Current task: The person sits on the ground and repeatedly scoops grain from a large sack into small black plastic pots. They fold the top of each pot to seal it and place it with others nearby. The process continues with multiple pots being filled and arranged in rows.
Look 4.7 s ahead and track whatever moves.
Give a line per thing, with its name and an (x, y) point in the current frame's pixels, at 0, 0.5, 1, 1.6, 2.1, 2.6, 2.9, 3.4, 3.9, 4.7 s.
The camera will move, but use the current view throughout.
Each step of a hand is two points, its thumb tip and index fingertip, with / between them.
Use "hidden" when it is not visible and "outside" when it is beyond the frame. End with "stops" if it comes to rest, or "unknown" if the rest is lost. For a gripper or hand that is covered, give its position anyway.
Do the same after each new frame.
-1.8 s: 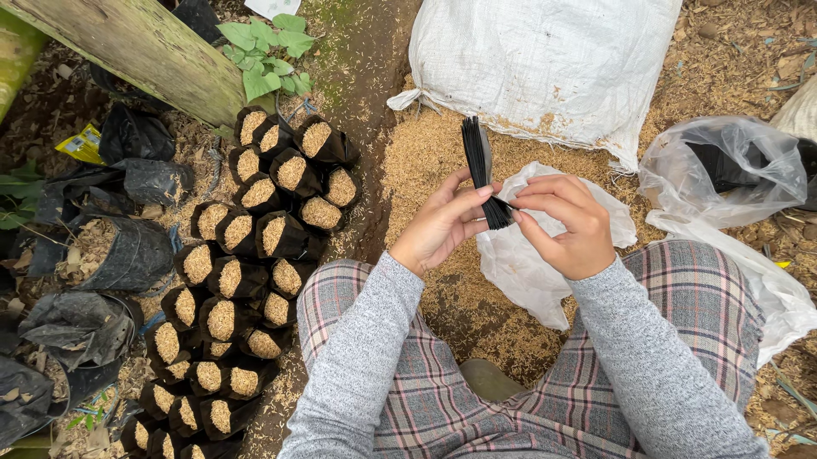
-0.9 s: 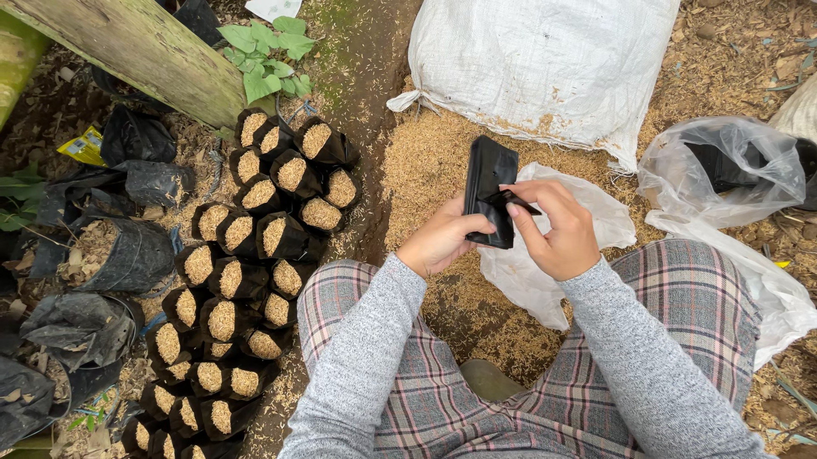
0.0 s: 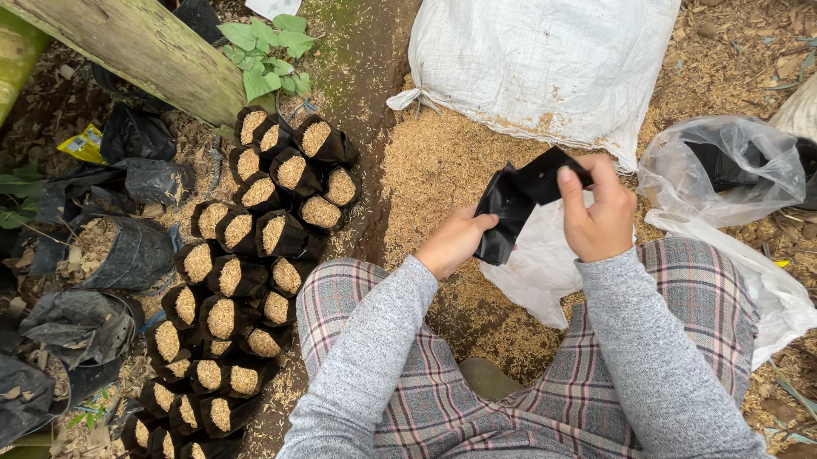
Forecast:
black plastic planting bag: (549, 176) (515, 232) (493, 223) (468, 199) (460, 199) (405, 226) (420, 225) (450, 213) (465, 213) (493, 213)
stack of flat black bags: (502, 217) (505, 214) (533, 204) (695, 218) (647, 320) (647, 320) (647, 320) (647, 320) (647, 320) hidden
thin white plastic bag: (541, 255) (541, 255) (541, 255) (541, 255) (555, 202) (503, 215) (542, 169) (532, 124) (570, 181) (592, 247)
left hand: (495, 217)/(504, 220) (498, 233)/(500, 212) (504, 225)/(489, 215) (472, 197)/(465, 197) (459, 204)/(453, 195) (407, 235)/(397, 228) (411, 239)/(403, 232) (439, 224)/(434, 216) (462, 218)/(454, 208) (482, 209)/(479, 203)
right hand: (567, 169)/(576, 168) (537, 198)/(530, 195) (553, 183)/(549, 185) (731, 244)/(745, 223) (622, 239)/(621, 227) (529, 192)/(510, 188) (572, 100)/(558, 101) (595, 96)/(583, 91) (652, 148)/(660, 134) (519, 235)/(513, 211)

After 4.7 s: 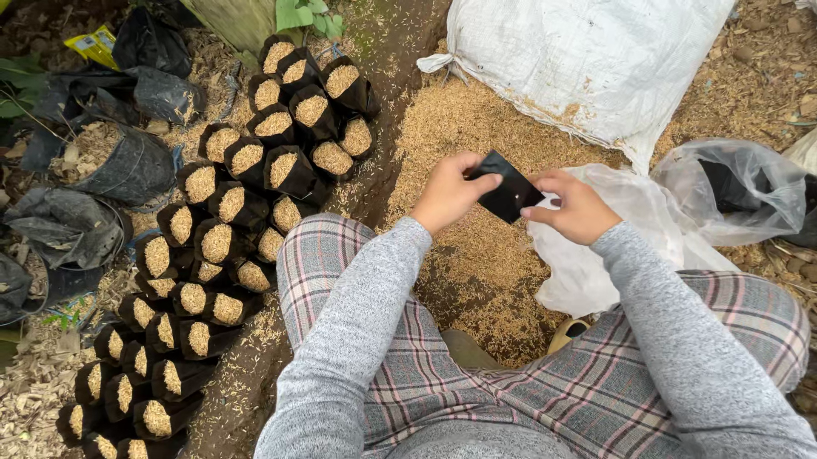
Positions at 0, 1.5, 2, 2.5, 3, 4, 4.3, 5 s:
left hand: (496, 181)/(494, 175) (502, 195)/(502, 183) (502, 196)/(503, 184) (502, 198)/(504, 185) (501, 198)/(503, 185) (499, 194)/(505, 178) stops
right hand: (527, 214)/(525, 190) (518, 181)/(510, 181) (518, 182)/(510, 185) (519, 182)/(510, 185) (519, 182)/(510, 187) (526, 176)/(509, 186) stops

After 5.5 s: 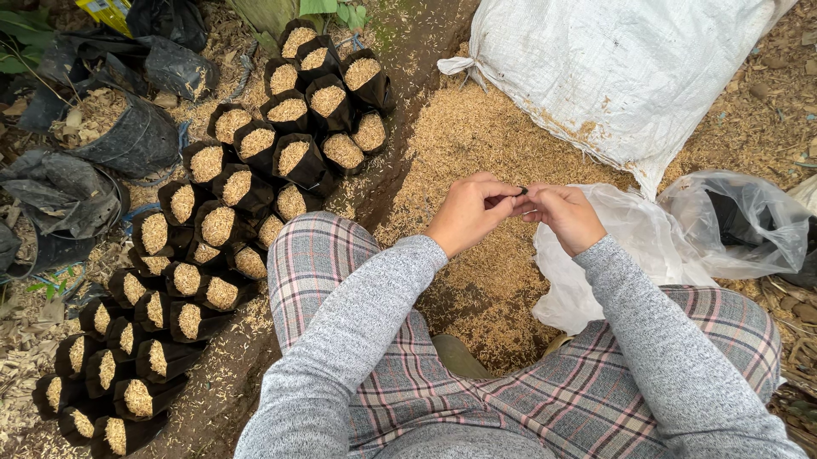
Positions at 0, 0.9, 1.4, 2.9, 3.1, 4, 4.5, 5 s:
black plastic planting bag: (516, 194) (509, 195) (517, 185) (517, 174) (521, 191) (541, 261) (523, 264) (517, 266)
left hand: (511, 202)/(516, 191) (499, 189)/(498, 193) (508, 190)/(507, 192) (491, 187)/(488, 190) (498, 192)/(490, 191) (516, 252)/(528, 247) (507, 269)/(516, 260) (502, 281)/(510, 272)
right hand: (535, 192)/(518, 199) (525, 208)/(518, 211) (545, 192)/(530, 198) (535, 202)/(544, 204) (537, 212)/(541, 208) (563, 267)/(571, 276) (539, 272)/(539, 267) (499, 288)/(506, 280)

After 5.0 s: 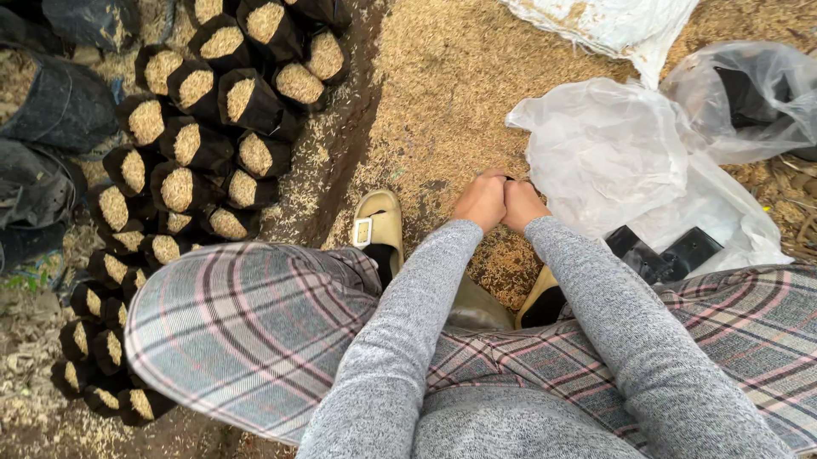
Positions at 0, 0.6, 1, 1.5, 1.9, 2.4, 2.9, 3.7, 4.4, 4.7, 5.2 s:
black plastic planting bag: (508, 181) (486, 188) (496, 182) (464, 178) (459, 179) (457, 188) (453, 188) (460, 168) (493, 170) stops
thin white plastic bag: (603, 156) (603, 156) (603, 156) (599, 144) (563, 98) (552, 113) (541, 95) (540, 134) (551, 167) (544, 170) (538, 165)
left hand: (494, 199)/(502, 189) (470, 199)/(479, 187) (479, 194)/(486, 179) (448, 187)/(449, 168) (444, 187)/(442, 171) (445, 194)/(444, 180) (440, 191)/(442, 177) (447, 174)/(448, 157) (480, 180)/(481, 160) stops
right hand: (492, 207)/(499, 199) (470, 210)/(475, 202) (495, 175)/(487, 176) (538, 178)/(558, 167) (531, 107)/(536, 104) (523, 113)/(570, 104) (514, 91)/(571, 69) (521, 129)/(520, 123) (518, 178)/(506, 186) (514, 179)/(505, 180) (523, 161)/(518, 150)

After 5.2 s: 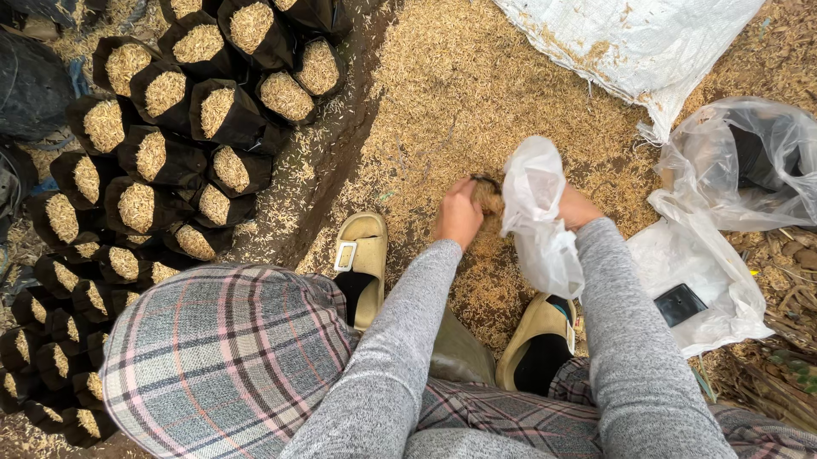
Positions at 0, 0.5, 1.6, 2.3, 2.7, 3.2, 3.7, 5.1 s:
black plastic planting bag: (485, 195) (455, 184) (456, 188) (457, 191) (483, 172) (468, 181) (504, 172) (471, 146)
thin white plastic bag: (539, 214) (557, 185) (512, 205) (540, 228) (546, 259) stops
left hand: (471, 206)/(476, 183) (446, 197)/(440, 178) (438, 203)/(442, 180) (439, 202)/(440, 174) (467, 178)/(465, 152) (446, 181)/(447, 165) (457, 184)/(466, 152) (464, 183)/(445, 136)
right hand: (522, 195)/(517, 180) (524, 174)/(535, 149) (498, 186)/(501, 165) (528, 211)/(522, 184) (504, 168)/(518, 171) (490, 176)/(502, 177) (537, 149)/(532, 153) (481, 184)/(480, 172)

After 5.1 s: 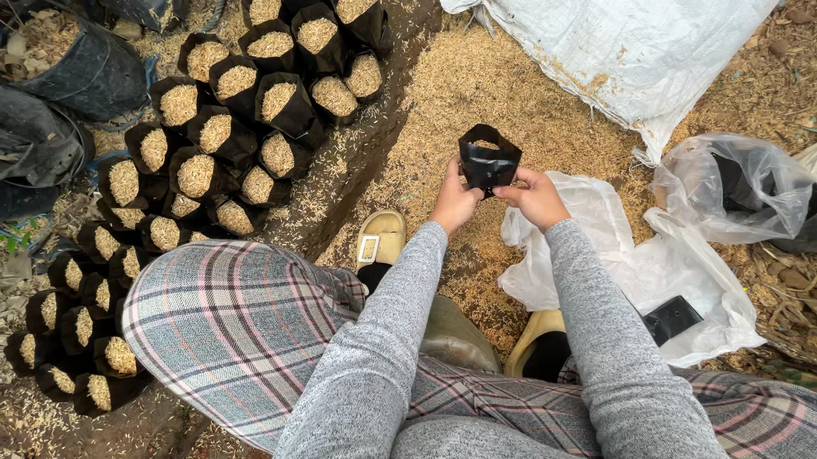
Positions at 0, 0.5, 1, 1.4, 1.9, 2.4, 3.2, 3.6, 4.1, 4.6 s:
black plastic planting bag: (488, 159) (499, 167) (503, 193) (496, 178) (483, 165) (480, 174) (454, 195) (453, 205) (435, 213) (451, 207)
thin white plastic bag: (562, 242) (562, 242) (562, 242) (562, 242) (562, 242) (562, 242) (560, 238) (543, 225) (537, 193) (527, 198)
left hand: (480, 193)/(465, 151) (475, 199)/(477, 148) (469, 187)/(478, 186) (474, 202)/(477, 175) (479, 202)/(461, 156) (465, 205)/(462, 160) (424, 180)/(440, 186) (422, 184)/(439, 193) (405, 195)/(424, 202) (424, 187)/(441, 193)
right hand: (496, 193)/(495, 183) (524, 159)/(510, 164) (526, 168)/(516, 168) (525, 178)/(511, 171) (500, 197)/(503, 191) (514, 171)/(505, 171) (554, 204)/(563, 206) (511, 215)/(538, 201) (492, 198)/(509, 171) (504, 201)/(510, 187)

